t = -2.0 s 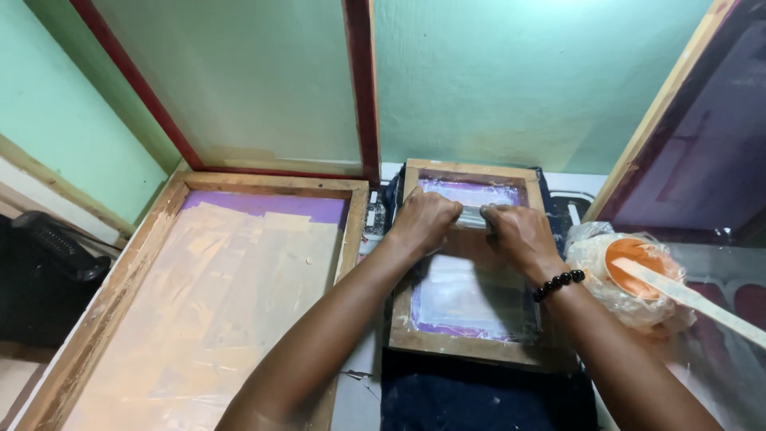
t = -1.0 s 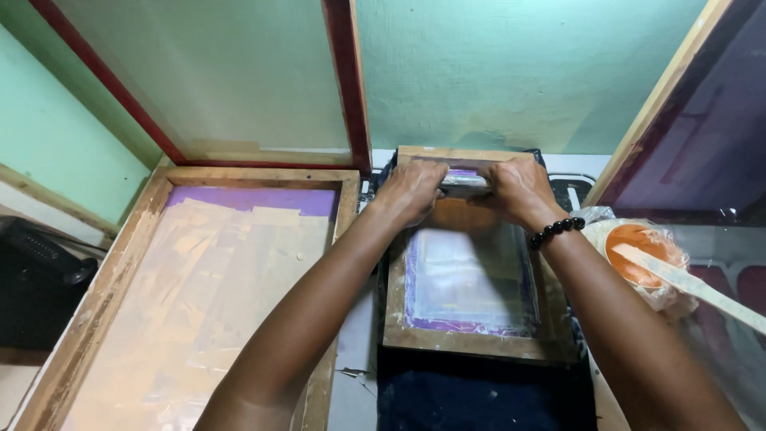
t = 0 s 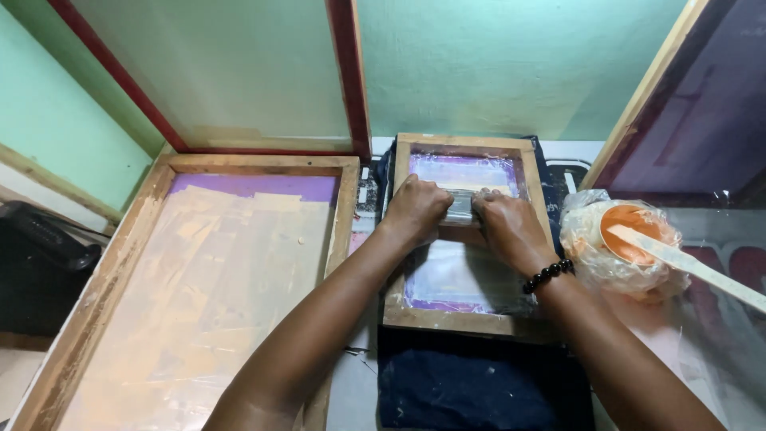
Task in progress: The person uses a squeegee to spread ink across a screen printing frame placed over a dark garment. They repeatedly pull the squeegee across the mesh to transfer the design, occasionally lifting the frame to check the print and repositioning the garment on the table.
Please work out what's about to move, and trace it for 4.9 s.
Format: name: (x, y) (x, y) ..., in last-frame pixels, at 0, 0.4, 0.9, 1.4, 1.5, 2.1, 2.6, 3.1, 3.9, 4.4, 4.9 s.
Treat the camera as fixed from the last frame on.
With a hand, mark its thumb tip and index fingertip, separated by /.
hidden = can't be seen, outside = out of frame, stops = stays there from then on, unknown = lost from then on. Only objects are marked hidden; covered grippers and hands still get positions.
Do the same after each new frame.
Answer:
metal-handled squeegee: (461, 213) (466, 248) (461, 177) (468, 223) (471, 231) (532, 178) (546, 207) (544, 225) (497, 279) (496, 308) (499, 309)
left hand: (433, 217)/(438, 216) (433, 255)/(439, 242) (433, 176)/(440, 163) (436, 226)/(440, 214) (441, 237)/(444, 224) (423, 218)/(426, 199) (409, 236)/(409, 221) (391, 244)/(390, 227) (392, 243)/(388, 228) (395, 246)/(388, 237) (380, 273)/(372, 255)
right hand: (485, 223)/(479, 213) (495, 252)/(488, 247) (475, 186)/(482, 169) (478, 236)/(492, 223) (485, 248)/(493, 234) (536, 199)/(549, 179) (543, 210)/(561, 208) (532, 226)/(551, 224) (498, 274)/(509, 277) (488, 324)/(492, 319) (523, 385)/(532, 386)

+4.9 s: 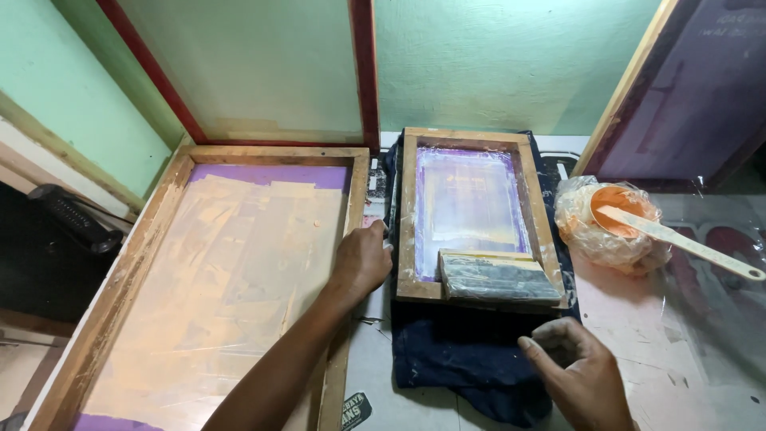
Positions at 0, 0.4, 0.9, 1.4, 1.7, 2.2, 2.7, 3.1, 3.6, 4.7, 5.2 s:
left hand: (390, 250)/(382, 234) (389, 256)/(379, 251) (383, 268)/(390, 249) (377, 285)/(394, 270) (377, 297)/(392, 257) (386, 295)/(397, 250) (505, 380)/(505, 359) (597, 412)/(562, 346) (589, 417)/(572, 347) (608, 412)/(576, 356) (592, 377)/(581, 333)
right hand: (523, 342)/(532, 343) (570, 302)/(570, 292) (568, 287)/(554, 307) (582, 306)/(541, 283) (583, 310)/(551, 279) (585, 286)/(573, 271) (572, 287)/(564, 272) (573, 287)/(565, 272) (574, 287)/(565, 272) (577, 279)/(566, 260) (579, 275)/(569, 258)

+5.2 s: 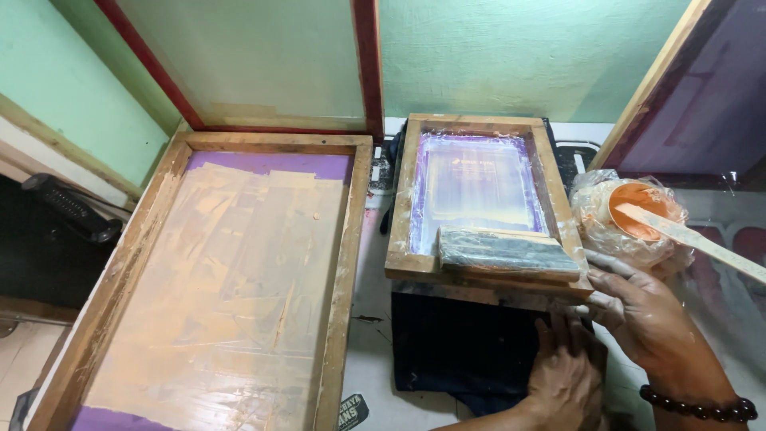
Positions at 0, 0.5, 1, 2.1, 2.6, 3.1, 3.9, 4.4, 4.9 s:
left hand: (598, 376)/(588, 330) (440, 361)/(438, 366) (386, 176)/(387, 181) (369, 186)/(374, 189) (371, 305)/(370, 298) (367, 305)/(364, 319) (381, 298)/(386, 261) (385, 303)/(398, 268) (392, 302)/(385, 263)
right hand: (590, 275)/(579, 255) (591, 273)/(579, 256) (596, 274)/(583, 257) (592, 273)/(583, 256) (591, 275)/(580, 258) (590, 275)/(578, 257) (584, 282)/(571, 267) (577, 288)/(565, 271) (578, 292)/(574, 272)

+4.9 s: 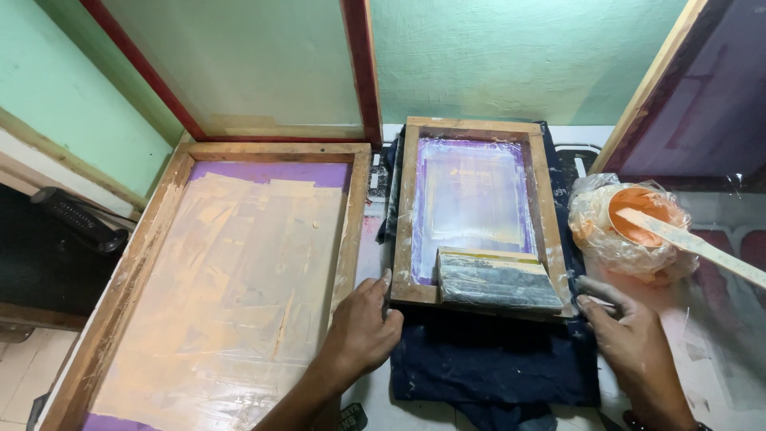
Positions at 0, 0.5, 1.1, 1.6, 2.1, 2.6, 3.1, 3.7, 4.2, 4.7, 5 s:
metal-handled squeegee: (497, 281) (488, 282) (495, 163) (475, 177) (480, 190) (474, 146) (476, 203) (488, 230) (525, 199) (537, 188) (514, 191)
left hand: (393, 308)/(387, 269) (410, 270)/(421, 222) (412, 196)/(415, 170) (411, 201)/(415, 175) (409, 209)/(418, 181) (416, 190)/(425, 161) (416, 193)/(424, 163) (401, 210)/(408, 173) (404, 212)/(409, 174) (428, 235)/(438, 196) (506, 249)/(520, 223)
right hand: (581, 299)/(577, 278) (502, 317)/(491, 276) (517, 191)/(527, 177) (492, 193)/(484, 182) (506, 208)/(504, 199) (485, 168)/(493, 144) (484, 214)/(491, 201) (499, 254)/(495, 249) (533, 223)/(548, 206) (566, 180)/(560, 177) (539, 190)/(540, 187)

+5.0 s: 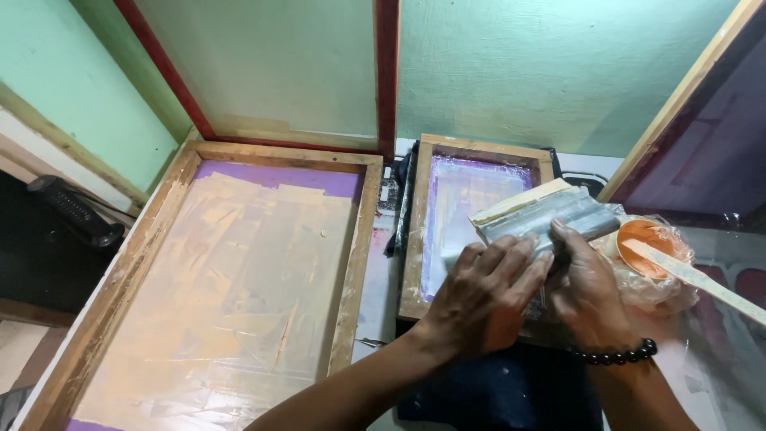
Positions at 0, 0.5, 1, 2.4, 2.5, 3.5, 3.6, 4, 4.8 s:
metal-handled squeegee: (545, 225) (503, 206) (496, 174) (491, 228) (494, 237) (496, 178) (489, 176) (487, 196) (491, 186)
left hand: (521, 278)/(537, 253) (461, 212)/(471, 205) (469, 178)/(478, 166) (468, 223)/(471, 219) (467, 231)/(470, 225) (464, 186)/(470, 178) (464, 178)/(468, 166) (464, 196)/(464, 187) (468, 191)/(469, 183)
right hand: (553, 221)/(553, 217) (525, 232)/(543, 205) (523, 189)/(518, 170) (514, 235)/(512, 225) (517, 239)/(512, 229) (518, 201)/(515, 185) (510, 193)/(509, 174) (495, 205)/(507, 193) (505, 204)/(517, 197)

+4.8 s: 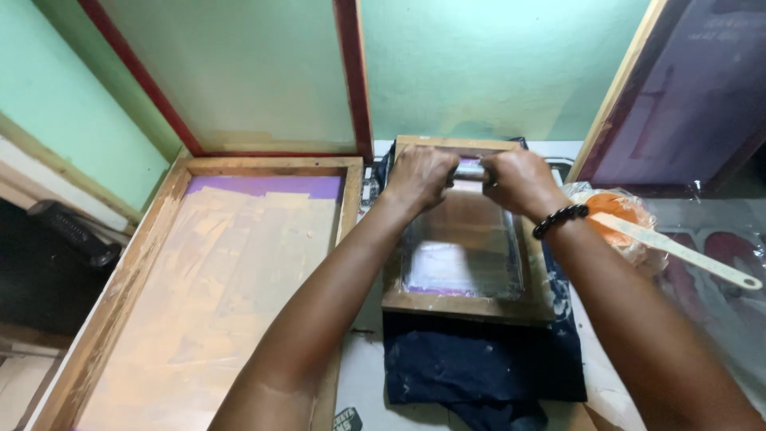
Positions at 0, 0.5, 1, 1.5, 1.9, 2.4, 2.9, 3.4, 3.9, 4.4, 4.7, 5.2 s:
metal-handled squeegee: (468, 177) (466, 229) (459, 177) (465, 213) (465, 191) (464, 229) (465, 167) (464, 202) (475, 180) (461, 217) (468, 232) (463, 176)
left hand: (447, 184)/(447, 176) (442, 227)/(446, 214) (434, 187)/(441, 172) (437, 216)/(443, 203) (440, 192)/(446, 187) (433, 238)/(444, 228) (434, 174)/(444, 164) (435, 202)/(440, 194) (445, 187)/(447, 178) (439, 220)/(442, 216) (438, 226)/(444, 214) (435, 186)/(439, 176)
right hand: (483, 193)/(493, 186) (487, 229)/(488, 226) (470, 188)/(479, 173) (479, 223)/(490, 211) (485, 202)/(487, 189) (485, 231)/(482, 227) (479, 187)/(486, 171) (477, 213)/(491, 203) (490, 196)/(498, 189) (484, 225)/(480, 216) (495, 234)/(494, 226) (476, 189)/(482, 177)

